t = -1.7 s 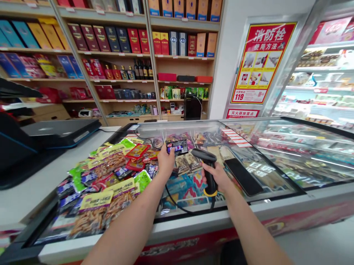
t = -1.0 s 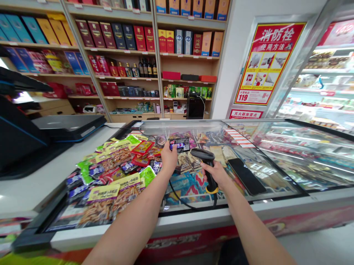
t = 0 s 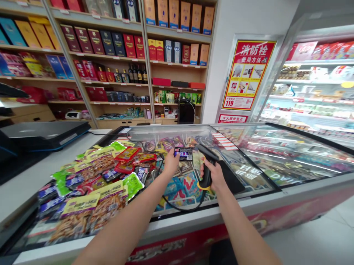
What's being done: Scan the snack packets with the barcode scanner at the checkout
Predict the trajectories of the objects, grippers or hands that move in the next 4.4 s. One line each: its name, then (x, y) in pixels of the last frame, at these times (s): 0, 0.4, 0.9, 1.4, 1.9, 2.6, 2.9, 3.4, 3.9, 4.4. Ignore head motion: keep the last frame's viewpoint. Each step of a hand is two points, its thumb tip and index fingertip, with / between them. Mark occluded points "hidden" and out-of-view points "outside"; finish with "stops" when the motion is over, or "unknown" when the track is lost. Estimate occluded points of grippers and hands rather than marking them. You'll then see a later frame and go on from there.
black and yellow barcode scanner: (207, 163) (227, 163) (218, 164) (192, 165) (185, 166) (183, 168) (183, 168) (209, 160) (233, 158) (218, 160)
dark purple snack packet: (184, 154) (211, 151) (209, 156) stops
red snack packet: (128, 154) (128, 154) (128, 154) (141, 149) (153, 145) (157, 146) (157, 147) (184, 146) (195, 149) (206, 153)
left hand: (178, 153)/(179, 150) (204, 151)/(204, 148) (171, 147)/(168, 141) unknown
right hand: (203, 159)/(202, 160) (223, 160)/(221, 160) (213, 162)/(211, 161) (187, 165)/(187, 163) (176, 167)/(180, 167) (174, 168)/(181, 175) (174, 169)/(180, 175) (201, 157)/(203, 160) (225, 152)/(227, 158) (213, 155)/(213, 159)

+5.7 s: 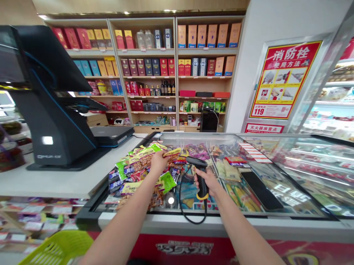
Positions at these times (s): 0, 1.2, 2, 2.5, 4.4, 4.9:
black and yellow barcode scanner: (200, 172) (201, 171) (249, 164) (264, 170) (205, 168) (205, 171)
yellow-topped snack packet: (172, 155) (177, 152) (220, 158) (245, 161) (243, 163) (243, 163)
red snack packet: hidden hidden (180, 158) (180, 158) hidden (178, 149)
left hand: (168, 157)/(167, 155) (173, 152)/(173, 153) unknown
right hand: (194, 169)/(195, 171) (194, 169)/(196, 172) (240, 160)/(243, 166) (258, 162)/(260, 168) (198, 168)/(200, 169) (198, 172)/(201, 173)

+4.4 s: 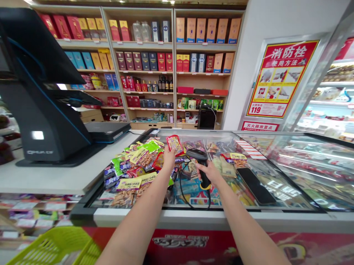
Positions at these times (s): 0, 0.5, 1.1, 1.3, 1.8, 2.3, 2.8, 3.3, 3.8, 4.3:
black and yellow barcode scanner: (201, 164) (202, 168) (202, 168) (203, 168) (210, 163) (255, 167) (271, 173) (242, 170) (212, 172) (199, 162)
red snack packet: hidden (175, 146) (176, 147) (176, 147) (186, 146) (234, 149) (245, 160) (243, 160) stops
dark purple snack packet: hidden hidden hidden hidden hidden (182, 158) (182, 158) (181, 159) (181, 160) (173, 149)
right hand: (195, 164)/(197, 166) (195, 169)/(197, 170) (195, 167)/(200, 174) (195, 166)/(200, 173) (204, 160)/(205, 164) (249, 160)/(249, 166) (263, 165)/(265, 173) (235, 165)/(237, 171) (204, 168)/(209, 173) (193, 160)/(196, 166)

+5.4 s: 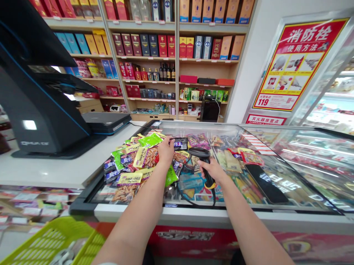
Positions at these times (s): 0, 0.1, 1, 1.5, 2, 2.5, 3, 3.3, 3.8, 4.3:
black and yellow barcode scanner: (204, 163) (204, 162) (258, 158) (266, 161) (257, 159) (221, 159) (221, 159) (220, 159) (204, 159) (205, 162)
dark purple snack packet: (180, 144) (180, 144) (223, 141) (241, 140) (236, 153) stops
yellow-topped snack packet: hidden hidden (183, 154) (183, 154) (183, 154) (183, 154) (183, 157) (184, 153) (175, 142) (177, 142)
right hand: (195, 162)/(201, 170) (195, 162)/(201, 169) (252, 152)/(251, 158) (263, 154)/(261, 161) (250, 154)/(251, 161) (213, 155)/(216, 159) (214, 156)/(216, 160) (211, 156)/(214, 161) (196, 157)/(200, 161) (196, 161)/(202, 168)

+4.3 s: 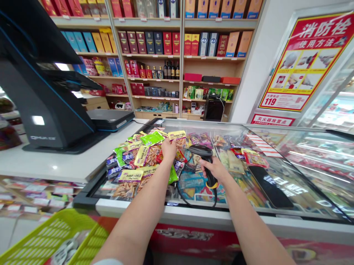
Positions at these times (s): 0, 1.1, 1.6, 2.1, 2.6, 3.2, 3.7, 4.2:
black and yellow barcode scanner: (206, 161) (240, 159) (289, 167) (282, 168) (238, 162) (220, 161) (212, 153) (203, 159)
yellow-topped snack packet: (178, 140) (217, 138) (256, 146) (250, 151) stops
red snack packet: (163, 152) (163, 152) (163, 152) (163, 152) (166, 151) (169, 151) (177, 136) (176, 133)
left hand: (175, 139)/(174, 137) (218, 139)/(216, 138) (249, 143)/(247, 143) (240, 144)/(235, 136) (176, 148)/(171, 145) (169, 159)/(165, 151) (176, 139)/(175, 140) (177, 137)/(177, 137)
right hand: (197, 160)/(202, 167) (233, 154)/(233, 158) (283, 159)/(281, 166) (276, 162)/(274, 168) (231, 158)/(232, 162) (210, 161)/(216, 162) (204, 152)/(208, 156) (195, 156)/(199, 159)

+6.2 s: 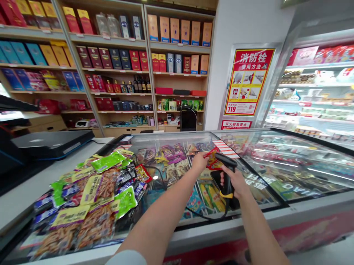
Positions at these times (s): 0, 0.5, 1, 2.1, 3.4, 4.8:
black and yellow barcode scanner: (227, 171) (216, 171) (181, 173) (171, 177) (171, 177) (234, 172)
red snack packet: (212, 156) (204, 163) (204, 163) (204, 163) (204, 163) hidden
bright green snack packet: (108, 162) (108, 162) (112, 161) (152, 158) (153, 158) (216, 157)
left hand: (207, 159)/(209, 154) (185, 158)/(185, 152) (115, 156)/(108, 153) (147, 159)/(146, 158) (146, 158)/(146, 158) (210, 153)/(207, 148)
right hand: (219, 165)/(223, 172) (207, 168)/(212, 173) (172, 171)/(178, 175) (161, 178)/(167, 178) (162, 179)/(169, 182) (225, 166)/(228, 173)

